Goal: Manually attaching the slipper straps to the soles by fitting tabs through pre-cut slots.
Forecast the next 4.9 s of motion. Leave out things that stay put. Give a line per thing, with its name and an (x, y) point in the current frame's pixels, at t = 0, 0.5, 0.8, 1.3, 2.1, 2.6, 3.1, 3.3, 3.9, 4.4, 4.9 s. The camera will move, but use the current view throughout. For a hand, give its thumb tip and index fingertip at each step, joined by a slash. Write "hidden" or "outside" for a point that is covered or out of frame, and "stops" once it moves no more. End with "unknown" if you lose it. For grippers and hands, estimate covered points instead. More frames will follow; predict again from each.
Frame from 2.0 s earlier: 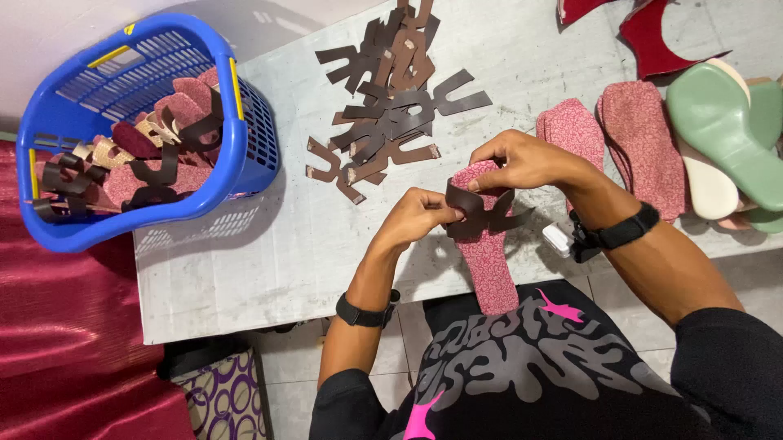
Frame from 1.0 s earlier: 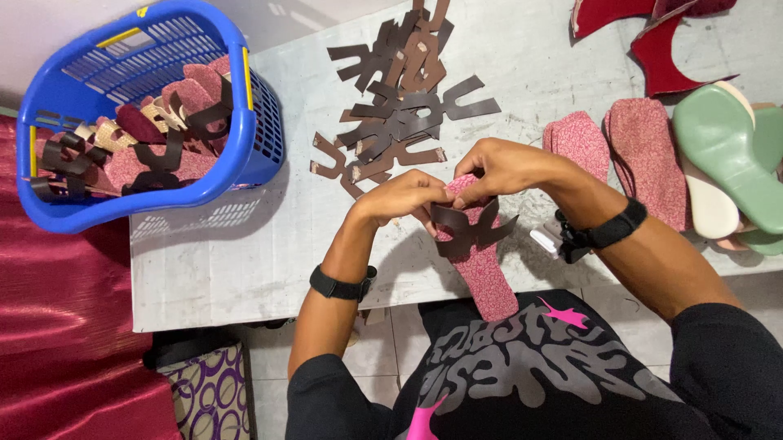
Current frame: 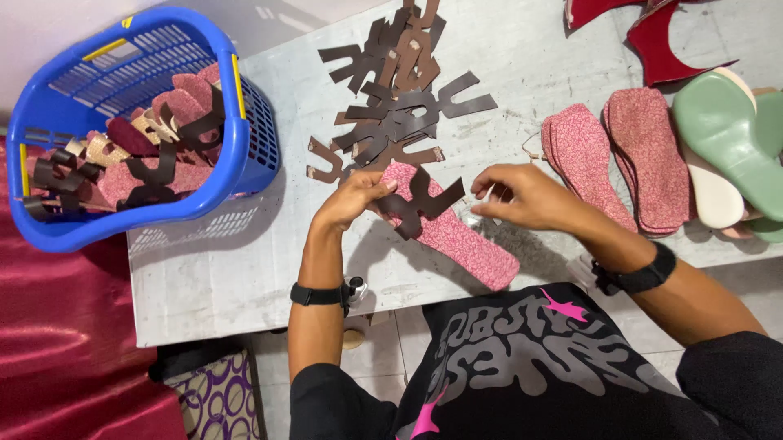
pink speckled sole with dark brown strap: (448, 229) (415, 218) (387, 226) (364, 240) (357, 256) (349, 261) (336, 263) (332, 265) (338, 278) (344, 277) (349, 278)
left hand: (394, 182)/(405, 186) (358, 180)/(374, 184) (334, 192)/(352, 193) (314, 207)/(331, 210) (314, 236)/(331, 230) (331, 244)/(336, 240) (324, 248)/(327, 240) (324, 245)/(330, 239) (331, 256)/(337, 249) (337, 256)/(342, 249) (339, 257)/(346, 250)
right hand: (475, 212)/(475, 194) (402, 203)/(403, 178) (372, 207)/(377, 199) (359, 221)/(355, 215) (359, 238)/(361, 242) (348, 239)/(349, 207) (334, 247)/(340, 236) (327, 246)/(330, 236) (332, 260)/(340, 252) (337, 262)/(346, 253) (347, 263)/(353, 258)

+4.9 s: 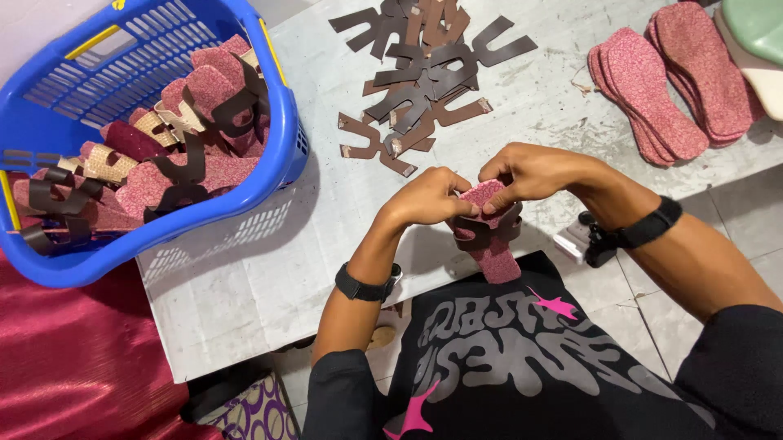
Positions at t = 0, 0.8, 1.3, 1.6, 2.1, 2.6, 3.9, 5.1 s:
pink speckled sole with dark brown strap: (489, 232) (494, 235) (496, 229) (507, 222) (552, 190) (591, 157) (653, 149) (605, 139)
left hand: (473, 211)/(471, 206) (483, 215)/(484, 201) (485, 208)/(484, 198) (496, 197)/(490, 193) (536, 167)/(529, 163) (583, 127)/(576, 124) (663, 53)/(644, 90) (596, 115)/(603, 113)
right hand: (490, 214)/(489, 209) (492, 217)/(486, 210) (494, 211)/(491, 206) (505, 201)/(504, 196) (548, 169)/(539, 166) (585, 129)/(574, 128) (667, 105)/(657, 105) (643, 81)/(642, 86)

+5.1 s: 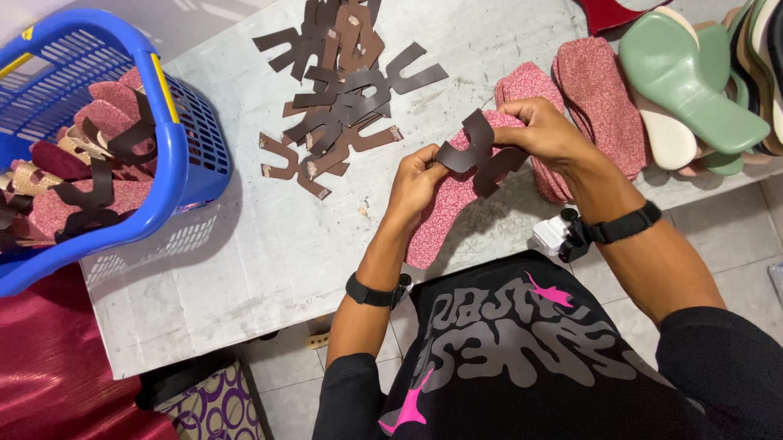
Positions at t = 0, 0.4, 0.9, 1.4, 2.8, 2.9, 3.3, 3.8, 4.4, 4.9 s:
pink speckled sole with dark brown strap: (458, 187) (457, 189) (454, 200) (454, 207) (444, 171) (438, 174) (401, 189) (298, 210) (168, 241) (90, 239)
left hand: (452, 162)/(458, 160) (451, 159)/(461, 152) (450, 177)/(453, 175) (449, 176)/(452, 174) (427, 159)/(427, 160) (422, 160)/(424, 160) (387, 177)/(386, 174) (281, 196)/(280, 192) (139, 240)/(131, 227) (57, 236)/(54, 228)
right hand: (487, 134)/(490, 138) (491, 123)/(490, 122) (489, 152)/(489, 145) (484, 129)/(482, 138) (490, 99)/(478, 110) (481, 114)/(475, 118) (423, 147)/(421, 145) (306, 164)/(300, 160) (175, 193)/(175, 190) (85, 192)/(91, 192)

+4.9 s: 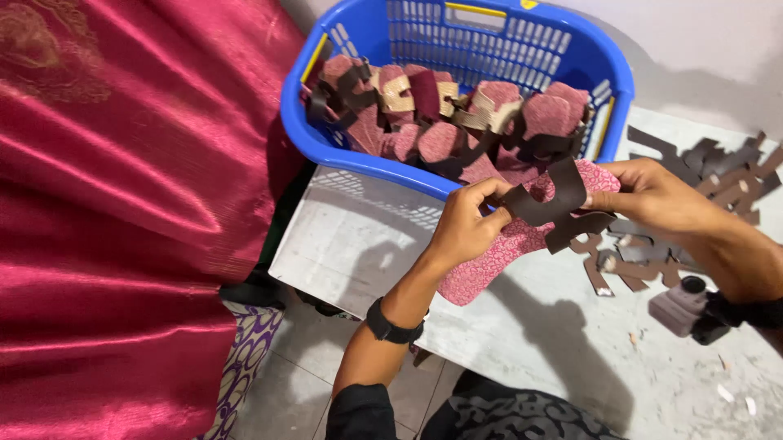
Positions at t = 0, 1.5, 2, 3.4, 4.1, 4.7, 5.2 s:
pink speckled sole with dark brown strap: (522, 230) (379, 91) (394, 93) (397, 87) (404, 91) stops
left hand: (517, 209)/(517, 200) (356, 74)/(358, 61) (376, 71)/(373, 75) (400, 104)/(400, 91) (403, 112)/(404, 101) (628, 204)/(639, 197) (732, 362)/(733, 362)

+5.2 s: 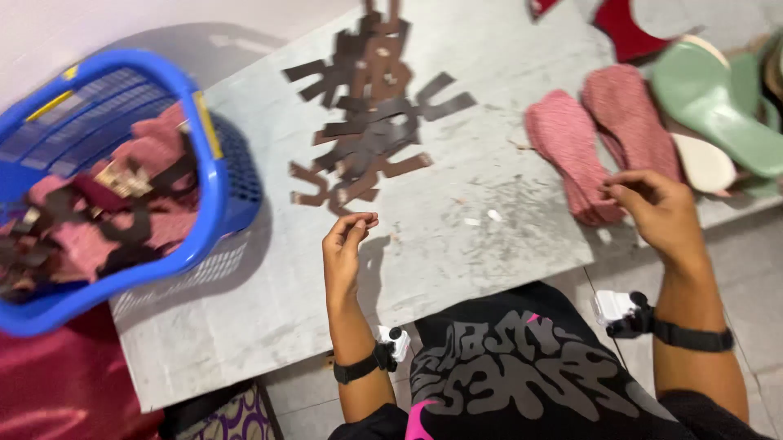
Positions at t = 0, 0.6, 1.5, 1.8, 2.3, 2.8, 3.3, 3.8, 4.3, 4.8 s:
plain pink speckled sole: (570, 149) (570, 149) (570, 149) (562, 155) (556, 158) (561, 151) (622, 109) (433, 175) (331, 227) (340, 225)
left hand: (361, 221)/(370, 216) (490, 190)/(497, 187) (488, 193)/(494, 192) (501, 190)/(506, 188) (527, 175)/(523, 150) (532, 164)/(529, 158) (529, 160)/(523, 142) (443, 176)/(458, 169) (303, 219)/(317, 209) (302, 215)/(316, 205)
right hand: (614, 187)/(609, 178) (578, 196)/(589, 167) (585, 185)/(599, 160) (587, 191)/(602, 168) (583, 201)/(597, 175) (584, 199)/(602, 177) (614, 164)/(638, 144) (461, 225)/(460, 202) (362, 268)/(359, 244) (370, 251)/(387, 243)

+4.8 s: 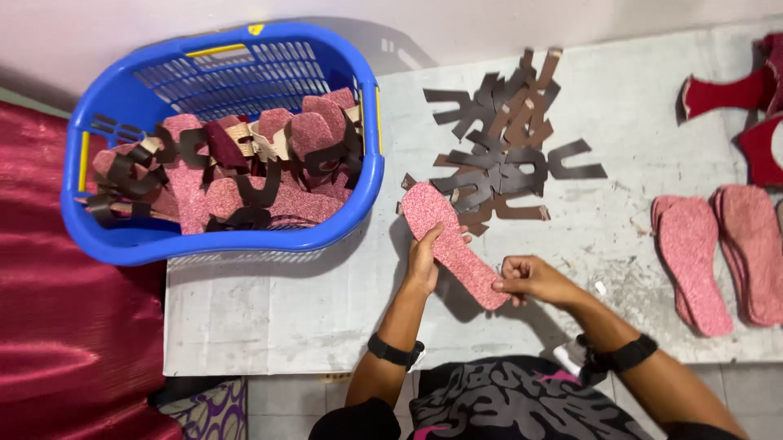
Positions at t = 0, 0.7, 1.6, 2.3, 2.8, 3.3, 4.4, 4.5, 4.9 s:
plain pink speckled sole: (453, 244) (446, 220) (431, 217) (431, 220) (434, 226) (438, 232) (437, 236) (436, 236) (445, 235)
light brown H-shaped strap: hidden hidden (525, 101) (525, 101) (504, 83) (539, 69) (518, 105) stops
left hand: (440, 226)/(451, 219) (442, 207)/(454, 202) (429, 204)/(439, 205) (427, 208)/(439, 209) (431, 212)/(441, 212) (434, 220)/(444, 216) (433, 224)/(443, 222) (434, 223)/(445, 221) (442, 222)/(453, 219)
right hand: (496, 285)/(517, 283) (499, 229)/(516, 233) (473, 125)/(485, 97) (478, 123)/(480, 122) (507, 88)/(510, 83) (552, 79)/(552, 72) (517, 152)/(539, 127) (516, 153)/(543, 129) (508, 163)/(531, 156)

